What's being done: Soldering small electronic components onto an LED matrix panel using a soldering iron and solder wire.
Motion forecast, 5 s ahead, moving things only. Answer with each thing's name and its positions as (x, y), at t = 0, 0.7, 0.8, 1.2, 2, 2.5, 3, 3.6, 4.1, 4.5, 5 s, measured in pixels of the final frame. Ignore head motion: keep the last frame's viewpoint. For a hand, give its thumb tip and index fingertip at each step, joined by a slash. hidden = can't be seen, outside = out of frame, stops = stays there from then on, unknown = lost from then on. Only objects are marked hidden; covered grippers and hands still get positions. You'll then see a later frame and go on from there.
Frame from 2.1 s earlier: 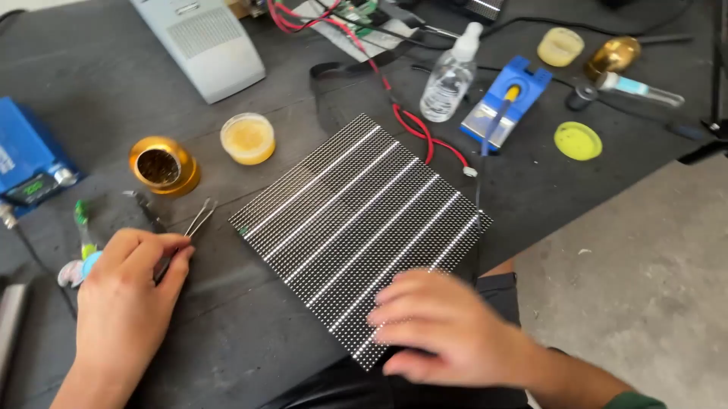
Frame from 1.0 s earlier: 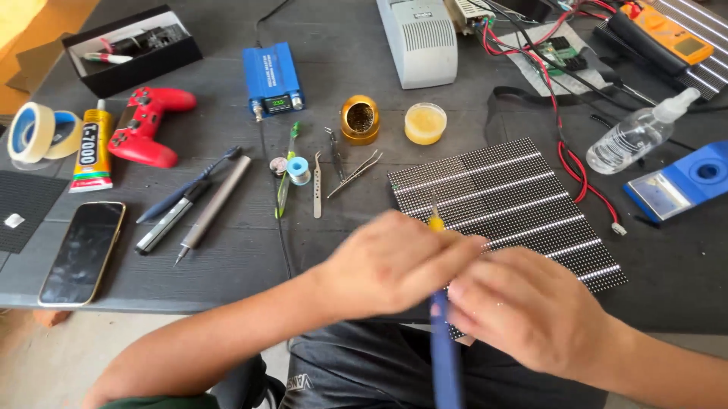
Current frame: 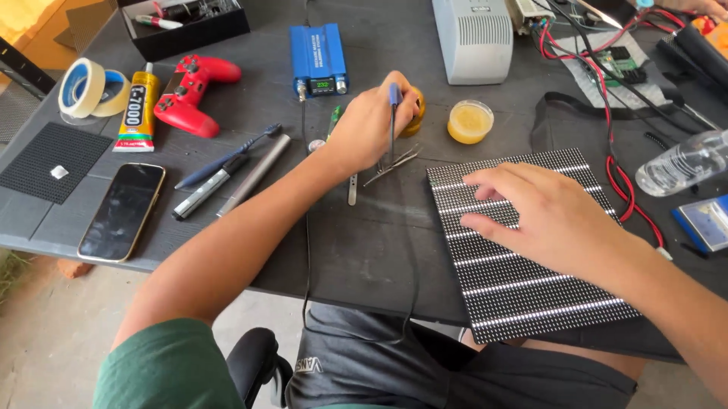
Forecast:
blue and yellow soldering iron: (395, 97) (294, 75) (299, 77) (329, 77) (413, 151) (427, 158) (420, 150) (386, 105) (395, 111) (407, 110) (402, 100)
light blue solder wire spool: hidden (351, 153) (354, 153) (444, 159) (469, 202) (480, 206) (497, 197) (507, 190) (502, 186) stops
left hand: (412, 95)/(403, 103) (304, 58)/(314, 41) (309, 60)/(316, 45) (342, 60)/(358, 52) (429, 144)/(422, 143) (438, 149)/(437, 149) (422, 139)/(435, 144) (394, 107)/(386, 100) (405, 118)/(405, 116) (413, 125)/(413, 127) (403, 121)/(398, 116)
right hand: (467, 222)/(468, 187) (326, 161)/(327, 142) (333, 157)/(337, 146) (437, 153)/(433, 124) (465, 168)/(446, 159) (452, 173)/(450, 169) (456, 157)/(463, 157) (461, 147)/(478, 154) (463, 144)/(476, 149) (469, 140)/(482, 147) (464, 148)/(475, 149)

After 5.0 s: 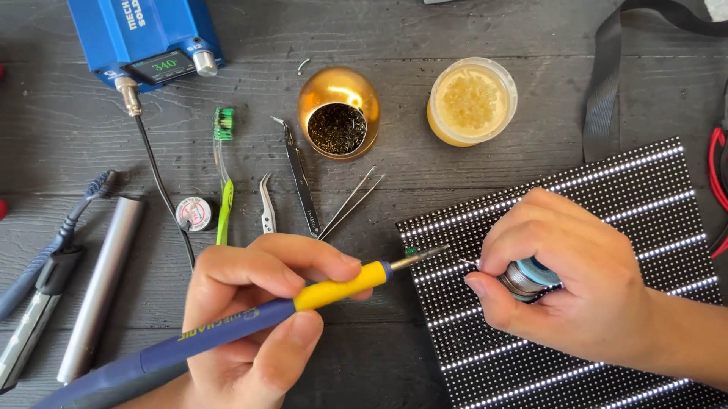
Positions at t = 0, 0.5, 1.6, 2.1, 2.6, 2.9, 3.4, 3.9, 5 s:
blue and yellow soldering iron: (279, 310) (284, 313) (293, 312) (292, 312) (292, 313) (292, 312) (288, 315) (295, 332) (310, 323)
light blue solder wire spool: (529, 276) (529, 278) (532, 277) (531, 276) (532, 277) (531, 276) (533, 278) (516, 286) (512, 283)
left hand: (306, 315)/(290, 293) (302, 326)/(299, 300) (321, 321)/(310, 303) (319, 321)/(309, 303) (318, 322)/(308, 304) (319, 320)/(308, 304) (317, 320)/(307, 302) (304, 355)/(293, 340) (317, 337)/(312, 331)

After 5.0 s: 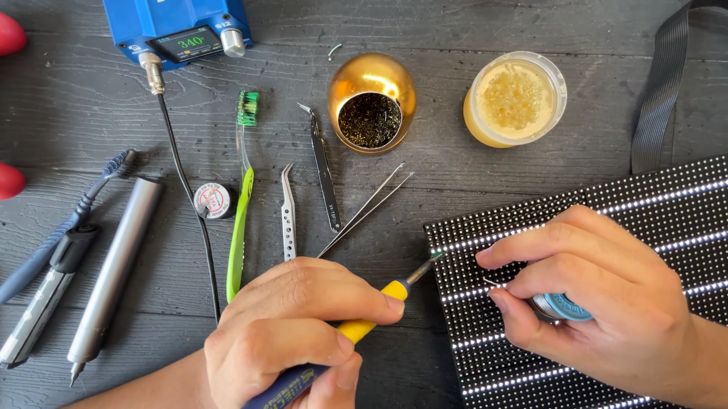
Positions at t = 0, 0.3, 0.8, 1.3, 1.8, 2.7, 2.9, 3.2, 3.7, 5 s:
left hand: (349, 357)/(342, 347) (354, 352)/(347, 346) (348, 359)/(347, 357) (351, 360)/(346, 352) (351, 358)/(355, 369) (350, 361)/(352, 361) (351, 360)/(352, 360) (353, 360)/(353, 363) (350, 370)/(346, 362) (348, 368)/(341, 368)

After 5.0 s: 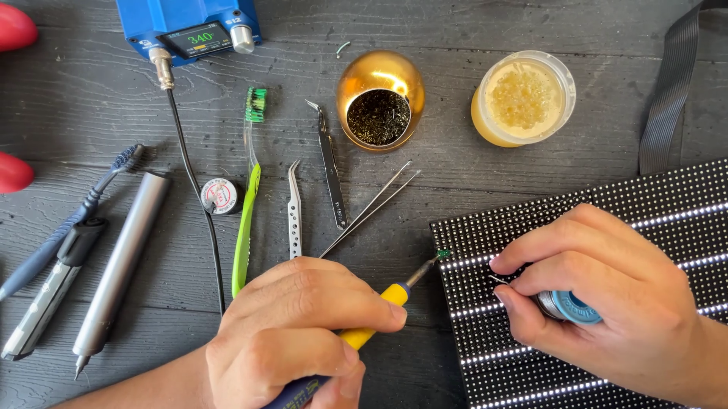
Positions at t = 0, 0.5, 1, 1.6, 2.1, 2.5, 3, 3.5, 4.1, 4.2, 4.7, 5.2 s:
left hand: (354, 363)/(347, 363) (353, 358)/(352, 356) (352, 359)/(353, 359) (353, 358)/(352, 356) (350, 363)/(351, 363) (355, 361)/(355, 361) (350, 366)/(351, 366) (354, 364)/(355, 364) (359, 376)/(352, 372) stops

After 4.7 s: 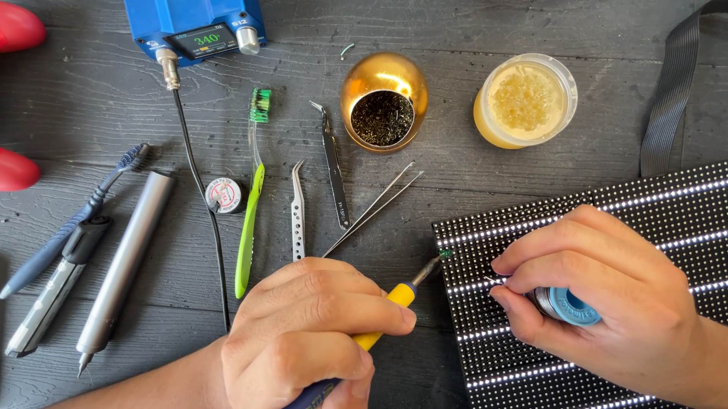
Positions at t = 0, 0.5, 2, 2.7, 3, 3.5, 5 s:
blue and yellow soldering iron: (358, 343) (357, 344) (311, 307) (311, 308) (307, 324) (351, 352) (361, 344)
left hand: (365, 370)/(358, 363) (365, 375)/(355, 366) (337, 309)/(325, 293) (337, 308)/(329, 296) (324, 337)/(301, 310) (357, 381)/(329, 368) (370, 381)/(355, 364)

